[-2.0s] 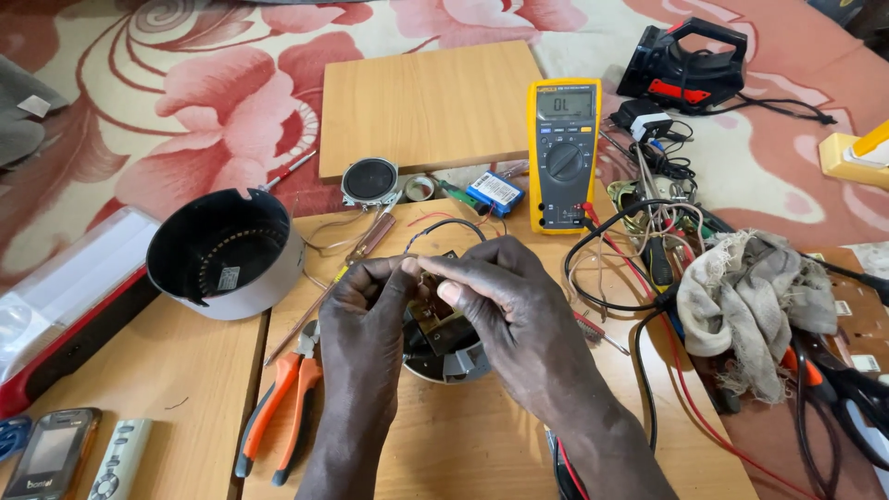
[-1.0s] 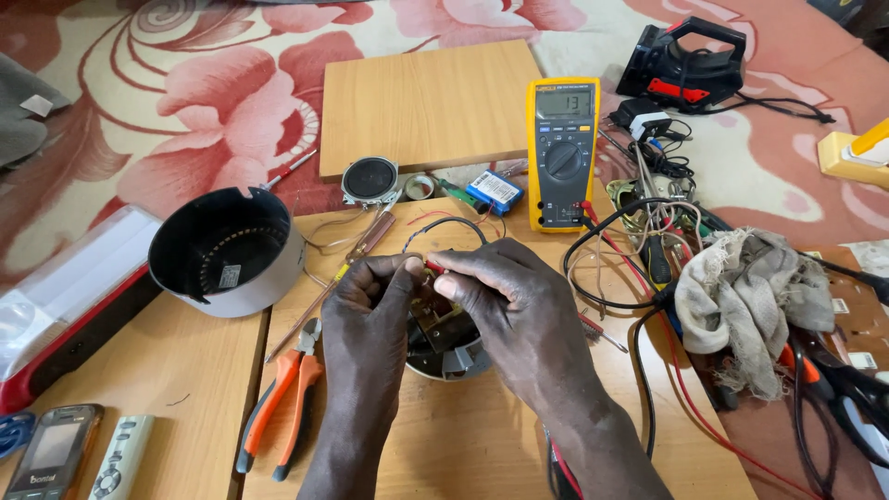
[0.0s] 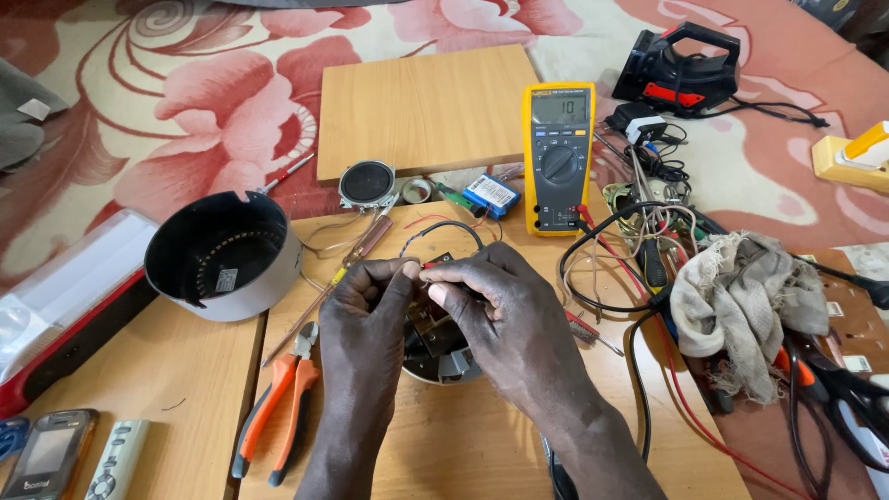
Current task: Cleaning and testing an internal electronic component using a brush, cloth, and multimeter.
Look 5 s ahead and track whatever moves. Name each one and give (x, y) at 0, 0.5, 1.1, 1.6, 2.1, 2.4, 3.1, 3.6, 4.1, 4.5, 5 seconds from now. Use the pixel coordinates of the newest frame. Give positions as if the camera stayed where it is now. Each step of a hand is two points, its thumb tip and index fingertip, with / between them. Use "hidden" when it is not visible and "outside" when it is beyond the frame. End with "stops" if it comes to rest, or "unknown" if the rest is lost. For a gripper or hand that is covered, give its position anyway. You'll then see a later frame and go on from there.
red multimeter probe: (436, 267) (432, 260) (429, 262) (430, 263) (432, 263) (435, 263) (438, 261) (438, 261) (447, 259) (464, 260) (504, 261)
left hand: (413, 265)/(418, 266) (405, 261)/(410, 268) (400, 260)/(407, 268) (401, 260)/(408, 272) (402, 261)/(410, 272) (405, 260)/(411, 272) (402, 263)/(406, 271) (403, 262)/(408, 272) (398, 262)/(402, 270) (399, 263)/(400, 263) (335, 252)/(328, 251)
right hand: (437, 288)/(423, 271) (438, 286)/(423, 266) (449, 272)/(442, 261) (448, 274)/(440, 265) (451, 273)/(438, 263) (453, 272)/(440, 263) (454, 274)/(439, 265) (456, 273)/(438, 265) (469, 258)/(459, 253) (469, 270)/(462, 254) (508, 267)/(511, 269)

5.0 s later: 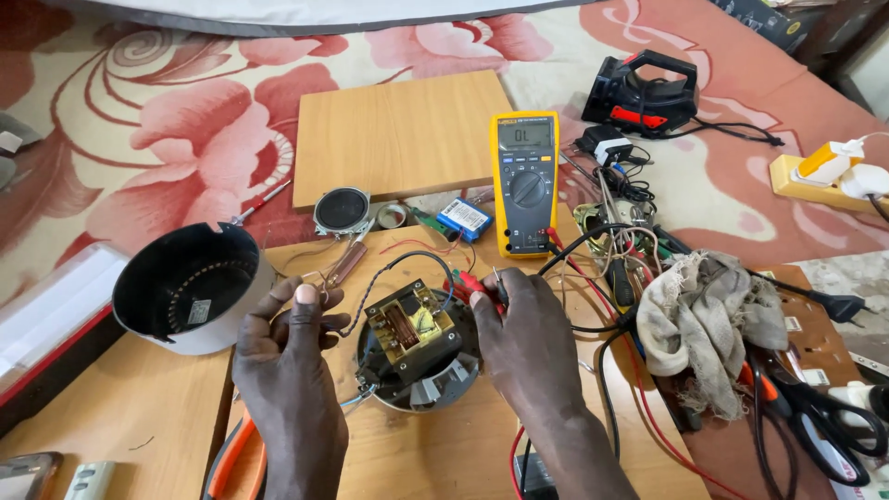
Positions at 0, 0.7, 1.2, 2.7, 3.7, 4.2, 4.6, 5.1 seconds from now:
thin blue motor wire: (347, 403) (354, 402) hidden hidden (348, 326) (341, 322) (345, 324) (349, 324)
left hand: (304, 287)/(298, 284) (321, 301)/(323, 297) (368, 297)/(359, 296) (367, 314)/(369, 317) (371, 317)/(377, 312) (361, 316)/(369, 317) (363, 320)/(370, 323) (371, 324)/(374, 325)
right hand: (479, 293)/(484, 295) (476, 299)/(499, 274) (419, 281)/(420, 268) (409, 290)/(398, 291) (393, 311)/(390, 303) (384, 313)/(374, 305) (383, 313)/(372, 305) (388, 319)/(379, 313)

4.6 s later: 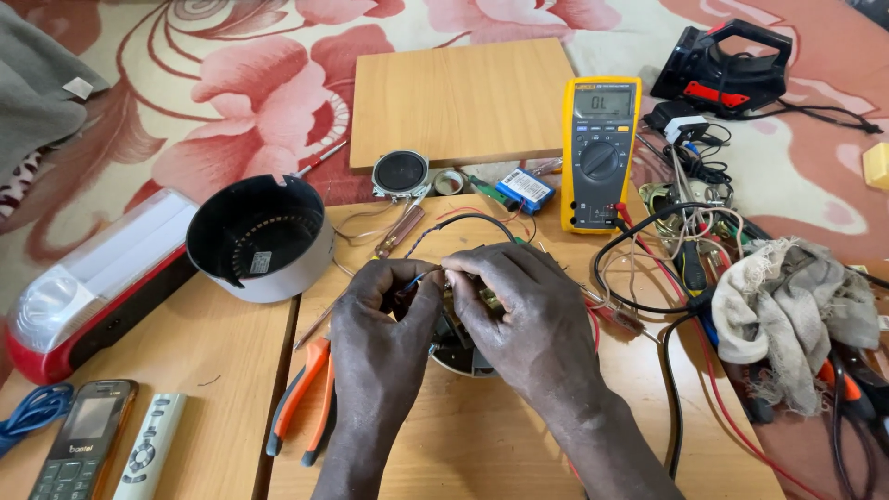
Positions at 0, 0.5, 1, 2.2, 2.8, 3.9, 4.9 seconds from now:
thin blue motor wire: (418, 278) (419, 280) (423, 279) (433, 269) (425, 265) (409, 266) (425, 273)
left hand: (433, 277)/(439, 281) (440, 281)/(441, 283) (445, 283)/(448, 286) (461, 270)/(467, 277) (443, 267)/(449, 282) (437, 264)/(448, 273) (456, 271)/(464, 281)
right hand: (458, 269)/(449, 260) (458, 277)/(449, 271) (462, 278)/(455, 274) (501, 248)/(499, 276) (468, 259)/(467, 260) (462, 267)/(454, 253) (473, 260)/(470, 266)

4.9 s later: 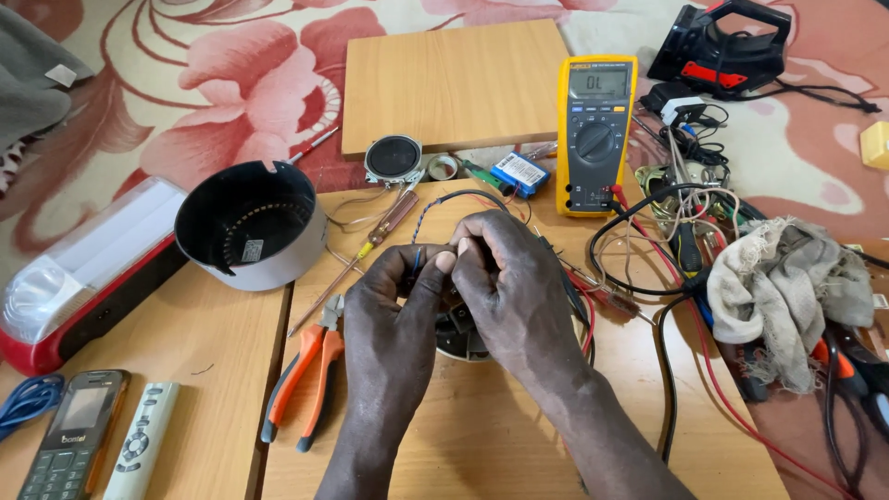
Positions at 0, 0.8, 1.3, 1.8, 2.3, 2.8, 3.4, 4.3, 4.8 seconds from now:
thin blue motor wire: (417, 258) (391, 251) (396, 254) (406, 263) (406, 259) (391, 252) (400, 253) (393, 271) (410, 272)
left hand: (448, 256)/(456, 265) (422, 247)/(424, 246) (432, 256)/(439, 256) (443, 255)/(446, 255) (439, 253)/(449, 261) (415, 247)/(431, 257) (430, 255)/(435, 257) (430, 254)/(438, 265) (444, 262)/(449, 262)
right hand: (464, 244)/(462, 250) (450, 248)/(452, 240) (450, 251)/(440, 240) (456, 245)/(452, 247) (477, 228)/(475, 254) (443, 245)/(429, 233) (446, 245)/(448, 252) (452, 248)/(452, 249) (464, 247)/(465, 256)

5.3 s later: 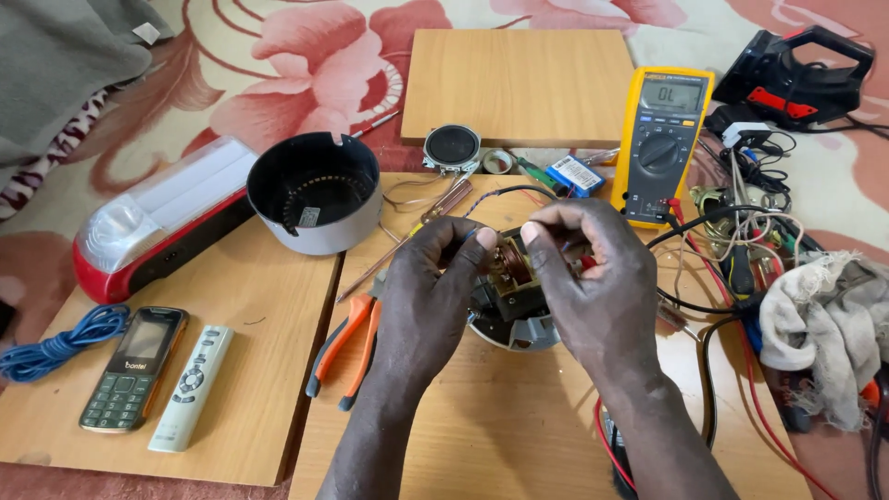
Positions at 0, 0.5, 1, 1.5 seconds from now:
black-sleeved twisted motor wire: (511, 187) (511, 187) (511, 187) (506, 227)
thin blue motor wire: (453, 247) (460, 247) (460, 249) (447, 230)
left hand: (490, 233)/(496, 239) (495, 235)/(500, 239) (494, 245)/(492, 241) (466, 231)/(468, 241)
right hand: (535, 224)/(534, 216) (519, 232)/(519, 227) (537, 223)/(533, 227) (523, 228)/(522, 225)

